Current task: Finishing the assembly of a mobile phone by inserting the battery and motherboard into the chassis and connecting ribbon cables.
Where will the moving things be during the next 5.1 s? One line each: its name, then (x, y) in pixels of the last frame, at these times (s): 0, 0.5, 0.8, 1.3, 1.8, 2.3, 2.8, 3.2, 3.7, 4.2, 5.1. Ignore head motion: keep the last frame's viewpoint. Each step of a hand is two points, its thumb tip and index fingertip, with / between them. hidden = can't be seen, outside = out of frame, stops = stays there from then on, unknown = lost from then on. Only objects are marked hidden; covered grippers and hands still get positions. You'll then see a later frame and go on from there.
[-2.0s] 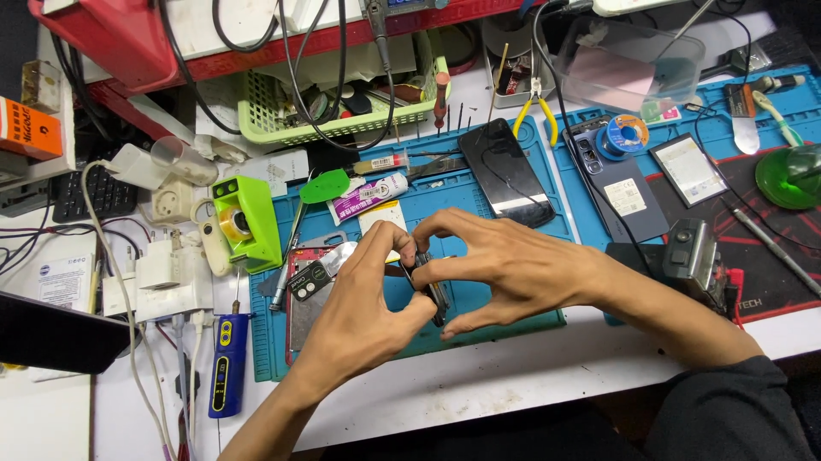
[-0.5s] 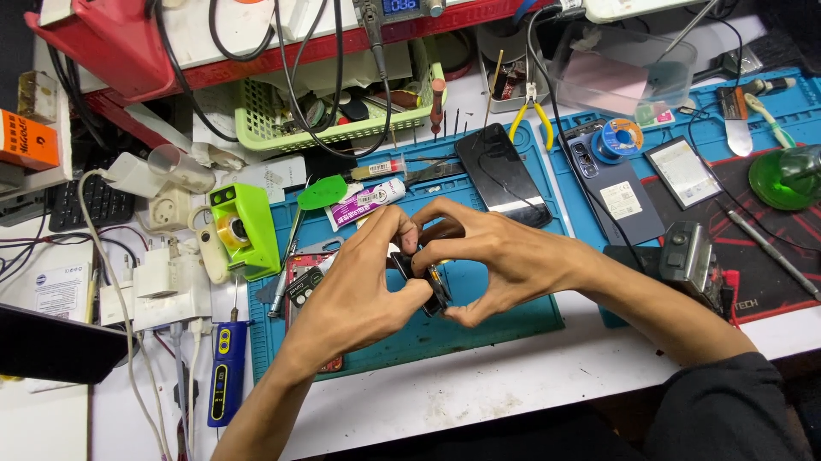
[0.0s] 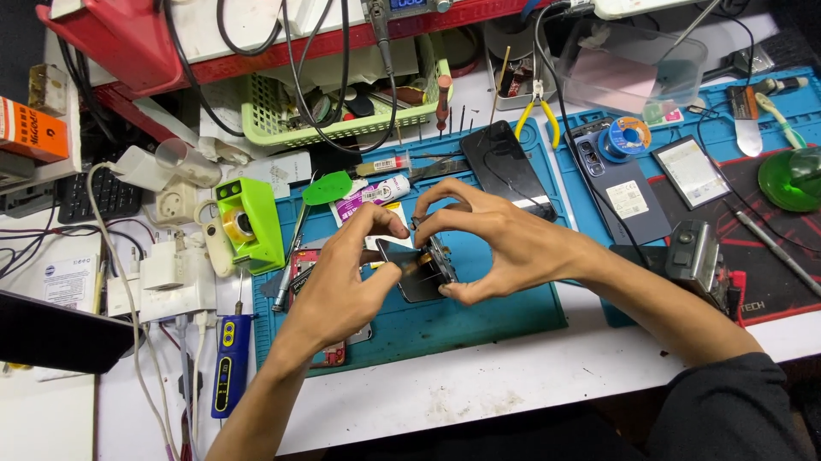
phone chassis with motherboard: (436, 260) (426, 257) (415, 252) (416, 258) (399, 260) (401, 273) (413, 282) (417, 277) (417, 266) (426, 274) (415, 268)
left hand: (390, 267)/(402, 242) (413, 291)/(386, 212) (425, 289)/(389, 208) (422, 291)/(384, 210) (405, 285)/(368, 193) (369, 245)/(385, 213) (395, 245)/(388, 222) (398, 257)/(413, 246) (416, 280)/(426, 266) (372, 241)/(364, 202) (417, 286)/(374, 230)
right hand: (445, 292)/(419, 248) (421, 284)/(396, 232) (421, 291)/(395, 195) (437, 194)/(418, 187) (445, 216)/(399, 191) (417, 241)/(401, 211) (415, 248)/(396, 227) (419, 243)/(401, 227) (423, 231)/(411, 212) (422, 234)/(401, 220) (413, 302)/(391, 222)

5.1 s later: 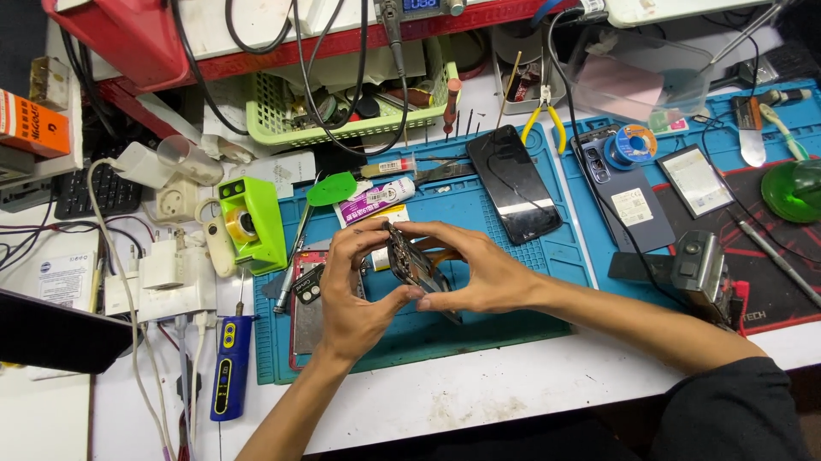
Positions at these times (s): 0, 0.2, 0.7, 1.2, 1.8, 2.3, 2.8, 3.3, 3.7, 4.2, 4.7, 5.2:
phone chassis with motherboard: (422, 271) (422, 272) (426, 270) (427, 269) (423, 275) (430, 260) (434, 242) (465, 200) (481, 187) (484, 186) (497, 181) (500, 178)
phone display panel with silver back: (416, 274) (416, 274) (421, 272) (422, 272) (417, 279) (417, 279) (408, 264) (382, 248) (371, 240) stops
left hand: (424, 290)/(382, 232) (423, 291)/(383, 238) (414, 279)/(379, 237) (413, 281)/(392, 242) (408, 285)/(388, 256) (415, 289)/(376, 252) (421, 282)/(369, 235) (371, 256)/(322, 223) (335, 243)/(311, 213) (329, 247)/(309, 212) (324, 251)/(307, 220) (334, 251)/(305, 223)
right hand: (419, 306)/(399, 224) (425, 307)/(400, 228) (441, 304)/(402, 227) (444, 306)/(404, 227) (439, 307)/(397, 239) (439, 291)/(400, 225) (439, 276)/(415, 202) (476, 200)/(464, 151) (500, 177)/(491, 145) (505, 179)/(492, 144) (523, 178)/(515, 139) (520, 179)/(518, 135)

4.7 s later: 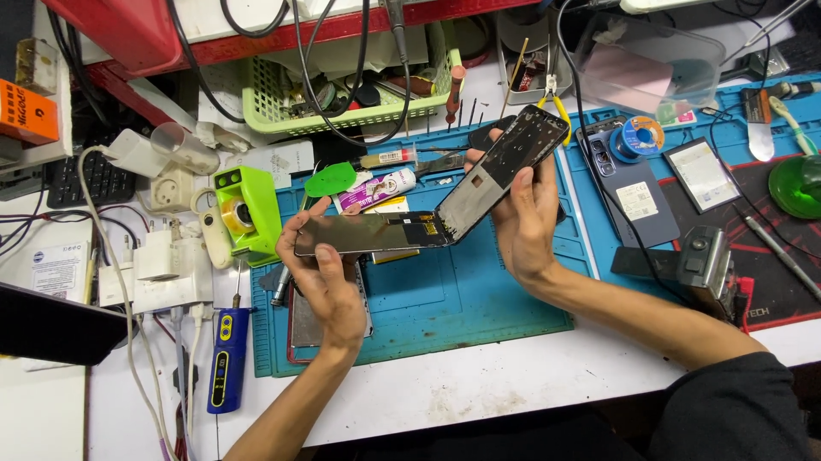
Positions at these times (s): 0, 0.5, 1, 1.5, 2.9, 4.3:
phone chassis with motherboard: (500, 174) (504, 172) (509, 172) (458, 225) (443, 273) (435, 288)
phone display panel with silver back: (369, 234) (372, 237) (366, 231) (353, 261) (315, 259) (315, 259)
left hand: (321, 245)/(304, 213) (331, 245)/(302, 216) (308, 236)/(303, 208) (330, 200)/(367, 200) (380, 234)/(385, 229) (398, 235)/(406, 233)
right hand: (527, 171)/(519, 131) (525, 173)/(522, 127) (515, 204)/(542, 130) (473, 188)/(424, 189) (457, 224)/(410, 246) (448, 234)/(426, 234)

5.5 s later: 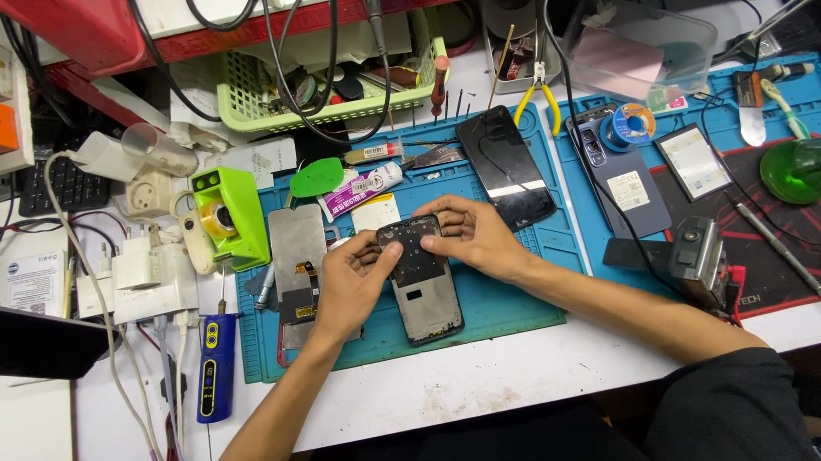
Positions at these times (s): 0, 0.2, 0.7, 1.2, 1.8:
phone chassis with motherboard: (421, 280) (432, 257) (442, 260) stops
left hand: (394, 245)/(400, 236) (375, 235)/(386, 216) (386, 248)/(394, 231) (375, 259)/(404, 240) (398, 264)/(395, 241)
right hand: (422, 242)/(415, 215) (437, 218)/(438, 183) (450, 227)/(441, 185) (447, 235)/(442, 185) (444, 247)/(432, 192)

